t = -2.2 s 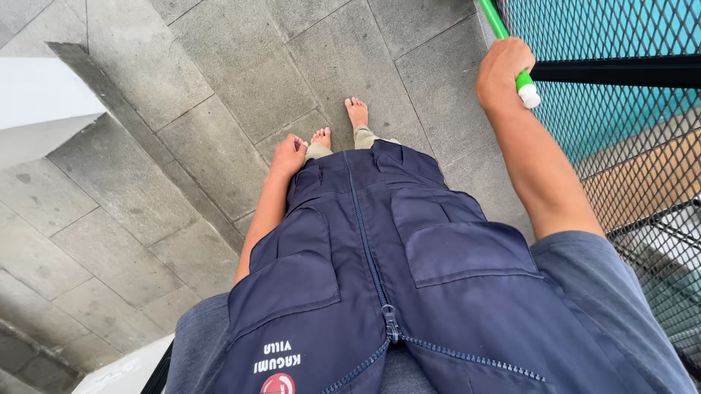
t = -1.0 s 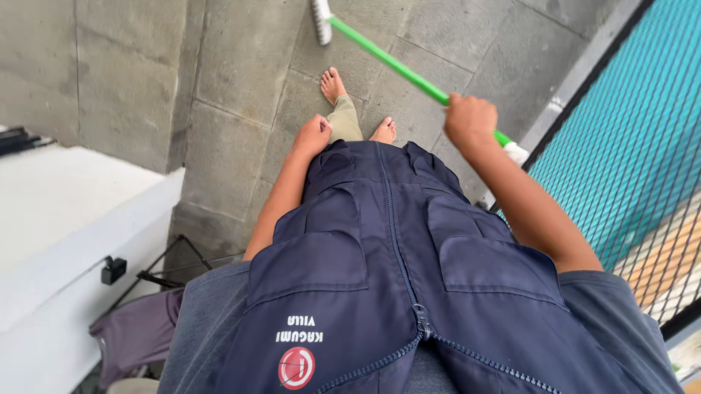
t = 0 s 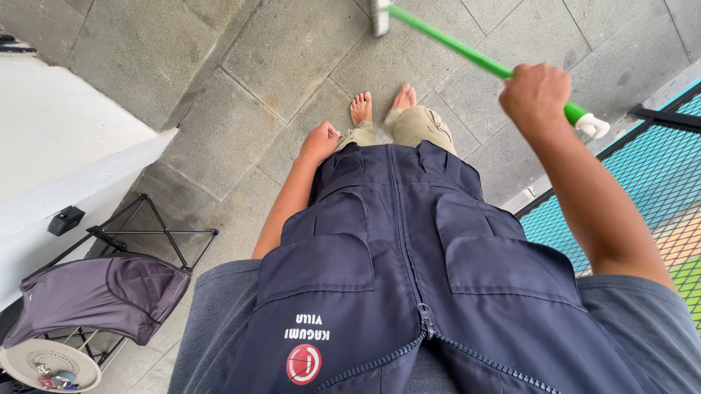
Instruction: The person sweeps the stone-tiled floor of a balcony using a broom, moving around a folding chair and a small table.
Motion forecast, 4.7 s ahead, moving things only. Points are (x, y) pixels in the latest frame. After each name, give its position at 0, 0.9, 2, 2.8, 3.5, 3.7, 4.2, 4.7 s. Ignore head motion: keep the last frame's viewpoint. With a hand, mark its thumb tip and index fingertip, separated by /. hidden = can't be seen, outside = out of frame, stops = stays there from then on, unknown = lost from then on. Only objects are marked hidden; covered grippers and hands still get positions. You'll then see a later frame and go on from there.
green-handled broom: (460, 48) outside outside outside outside outside outside outside
left hand: (338, 134)/(332, 134) (351, 92)/(344, 94) (375, 46)/(367, 50) outside outside outside outside outside
right hand: (510, 82)/(525, 92) outside/(569, 8) outside outside outside outside outside/(548, 3) (641, 57)/(622, 86)

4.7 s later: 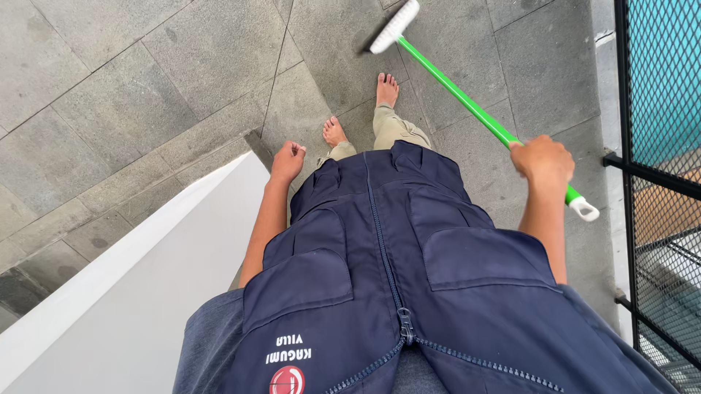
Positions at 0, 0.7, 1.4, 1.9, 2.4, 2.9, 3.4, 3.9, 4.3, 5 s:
green-handled broom: (466, 98) outside outside outside outside outside outside outside outside outside
left hand: (304, 149)/(299, 150) (346, 95)/(338, 96) (337, 31)/(329, 35) outside outside outside outside outside outside outside
right hand: (513, 147)/(527, 162) (483, 29)/(498, 35) outside outside outside outside outside outside outside outside

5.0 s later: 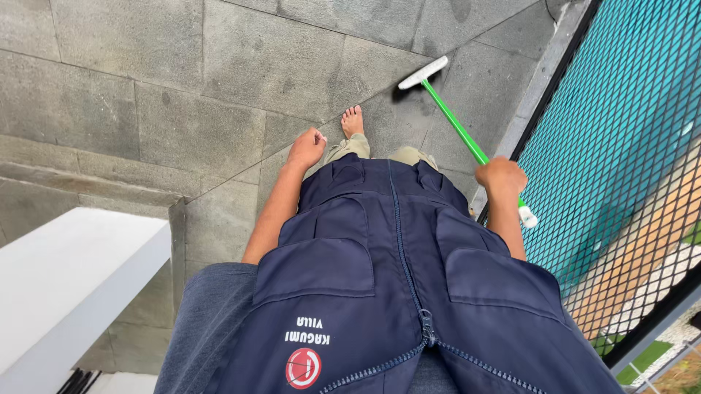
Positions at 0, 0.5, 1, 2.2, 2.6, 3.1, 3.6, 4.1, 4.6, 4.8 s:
green-handled broom: (461, 130) outside (350, 36) (307, 101) outside (265, 36) (257, 14) outside (193, 55) outside
left hand: (325, 140)/(319, 139) (310, 143)/(307, 146) (372, 119)/(370, 123) (361, 112)/(360, 116) (332, 126)/(333, 131) (311, 128)/(312, 132) (312, 146)/(316, 149) (268, 113)/(272, 119) (253, 102)/(258, 108) (241, 92)/(246, 99)
right hand: (486, 168)/(499, 169) outside outside (344, 44)/(348, 38) outside outside outside outside outside outside

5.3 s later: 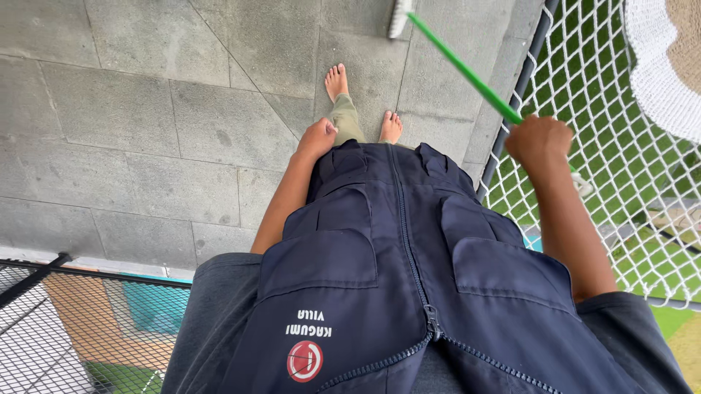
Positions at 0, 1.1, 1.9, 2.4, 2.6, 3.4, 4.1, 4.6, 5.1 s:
green-handled broom: (471, 78) (452, 21) outside outside outside outside outside outside outside
left hand: (335, 131)/(330, 132) (290, 78)/(287, 79) (274, 54)/(270, 57) outside outside/(291, 0) outside outside outside outside
right hand: (519, 129)/(532, 137) (503, 83)/(506, 90) (496, 26)/(504, 27) outside outside outside outside outside outside

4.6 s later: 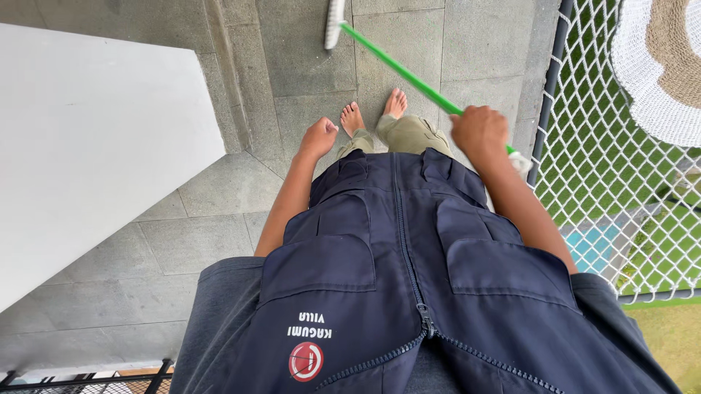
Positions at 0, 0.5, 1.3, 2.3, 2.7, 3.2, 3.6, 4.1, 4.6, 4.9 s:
green-handled broom: (410, 78) (448, 70) (413, 8) outside outside outside outside outside outside outside
left hand: (336, 129)/(331, 130) (330, 129)/(326, 131) (373, 68)/(367, 70) (292, 11)/(288, 18) outside/(281, 4) outside outside outside outside outside
right hand: (452, 117)/(471, 126) (503, 94)/(520, 102) (479, 24)/(469, 19) outside outside outside outside outside outside outside

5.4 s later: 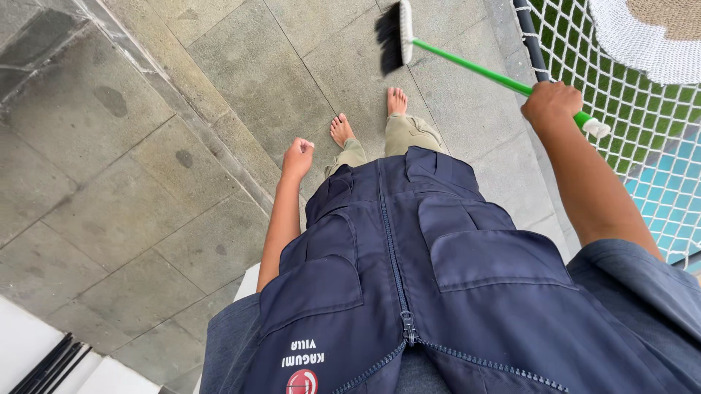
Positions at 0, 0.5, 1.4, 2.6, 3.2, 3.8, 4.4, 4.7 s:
green-handled broom: (482, 72) (436, 56) (455, 8) (380, 52) outside (269, 118) outside (226, 86)
left hand: (312, 145)/(308, 147) (353, 119)/(347, 121) (378, 116)/(371, 118) (375, 113)/(369, 115) (326, 135)/(324, 139) (309, 155)/(309, 157) (298, 144)/(299, 147) (278, 125)/(280, 130)
right hand: (529, 108)/(541, 106) (495, 85)/(494, 83) (520, 37)/(519, 34) (441, 46)/(443, 38) outside (293, 70)/(299, 55) outside (250, 37)/(260, 18)

